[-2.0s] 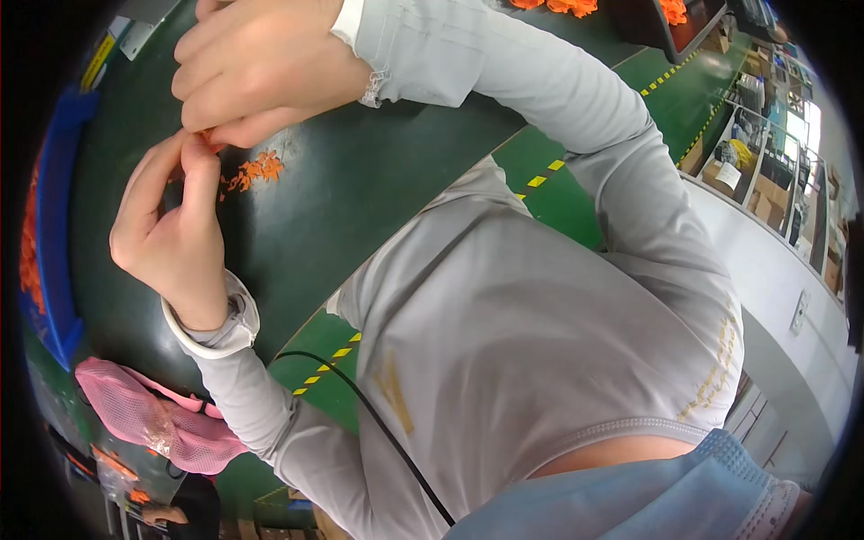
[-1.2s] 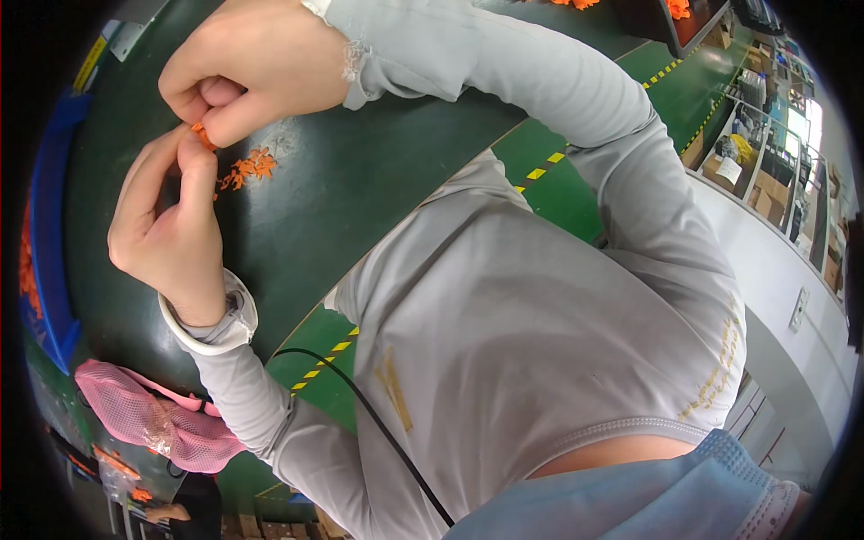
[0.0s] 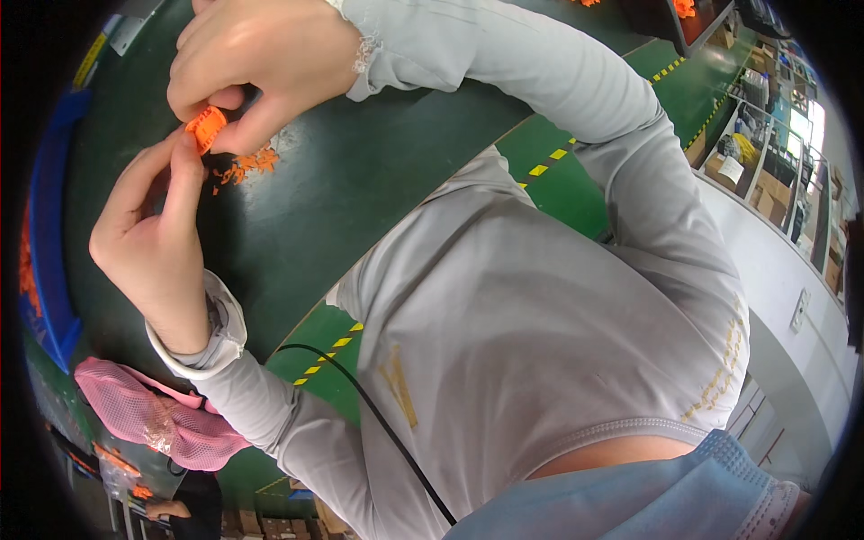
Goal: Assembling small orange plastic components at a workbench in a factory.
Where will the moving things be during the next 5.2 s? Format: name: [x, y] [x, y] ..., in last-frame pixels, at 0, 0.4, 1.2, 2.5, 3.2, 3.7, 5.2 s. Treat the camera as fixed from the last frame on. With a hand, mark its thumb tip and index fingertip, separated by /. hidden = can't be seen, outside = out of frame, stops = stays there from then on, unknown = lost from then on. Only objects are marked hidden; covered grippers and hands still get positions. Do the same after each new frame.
orange plastic watch-case housing: [205, 128] [187, 123] [153, 117] hidden hidden hidden hidden
orange plastic watch-case housing: hidden hidden hidden hidden [120, 135] [116, 118] [143, 130]
left hand: [187, 142]/[183, 133] [168, 136]/[168, 127] [139, 148]/[136, 112] unknown
right hand: [227, 128]/[224, 97] [217, 128]/[213, 94] [182, 121]/[190, 81] unknown

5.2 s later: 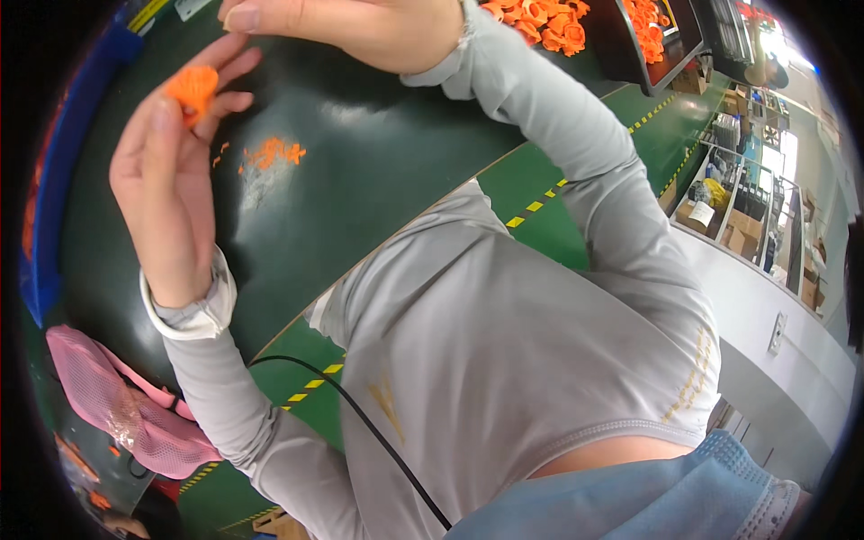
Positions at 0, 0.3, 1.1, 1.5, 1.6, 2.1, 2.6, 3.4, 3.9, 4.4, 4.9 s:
orange plastic watch-case housing: [192, 92] [213, 107] [213, 110] [213, 109] [212, 110] [207, 107] [211, 91] [251, 106] [251, 106] [240, 97] [247, 98]
left hand: [153, 105]/[206, 66] [172, 120]/[222, 71] [181, 112]/[221, 70] [172, 114]/[225, 71] [170, 114]/[222, 72] [172, 112]/[223, 69] [213, 99]/[212, 75] [265, 111]/[245, 89] [266, 113]/[247, 92] [249, 105]/[231, 90] [250, 109]/[239, 99]
right hand: [257, 24]/[255, 13] [265, 43]/[249, 26] [271, 49]/[264, 29] [266, 51]/[268, 25] [267, 55]/[272, 30] [266, 51]/[270, 35] [281, 42]/[282, 29] [264, 78]/[277, 68] [271, 91]/[280, 74] [260, 80]/[257, 65] [264, 72]/[266, 69]

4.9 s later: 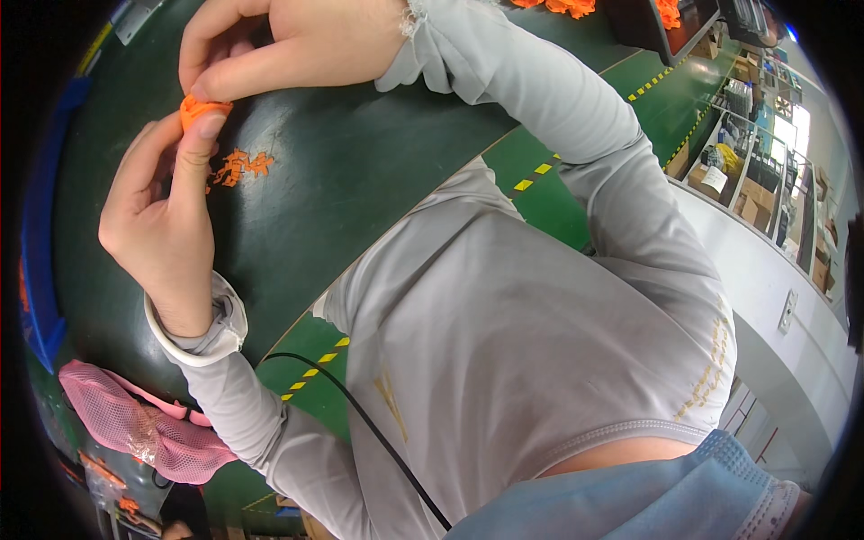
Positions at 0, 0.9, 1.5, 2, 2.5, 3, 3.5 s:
orange plastic watch-case housing: [203, 111] [198, 113] [191, 131] [203, 132] [216, 132] [176, 134] [183, 119]
left hand: [210, 118]/[199, 108] [214, 114]/[192, 108] [195, 130]/[188, 118] [191, 128]/[186, 119] [203, 131]/[202, 123] [161, 138]/[165, 122] [159, 131]/[171, 108]
right hand: [209, 84]/[214, 77] [214, 92]/[224, 76] [212, 133]/[220, 109] [216, 115]/[220, 94] [220, 118]/[232, 94] [216, 108]/[216, 93] [206, 128]/[193, 94]

